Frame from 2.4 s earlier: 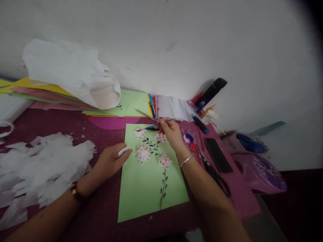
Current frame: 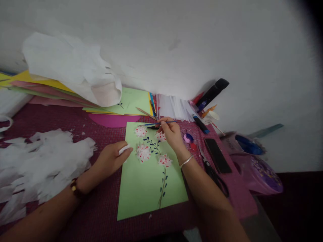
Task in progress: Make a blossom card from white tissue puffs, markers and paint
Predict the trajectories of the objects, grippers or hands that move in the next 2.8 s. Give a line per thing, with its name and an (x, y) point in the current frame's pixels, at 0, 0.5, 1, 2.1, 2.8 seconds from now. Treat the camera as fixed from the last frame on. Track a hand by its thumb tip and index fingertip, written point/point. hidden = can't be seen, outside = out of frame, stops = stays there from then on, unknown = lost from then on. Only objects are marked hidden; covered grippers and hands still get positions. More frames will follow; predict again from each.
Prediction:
thin blue paintbrush: (156, 123) (160, 124) (156, 125) (163, 123) (158, 126)
right hand: (160, 121)/(157, 123) (164, 118)/(161, 122) (161, 119)/(159, 124) (169, 116)/(167, 121) (158, 124)/(157, 126)

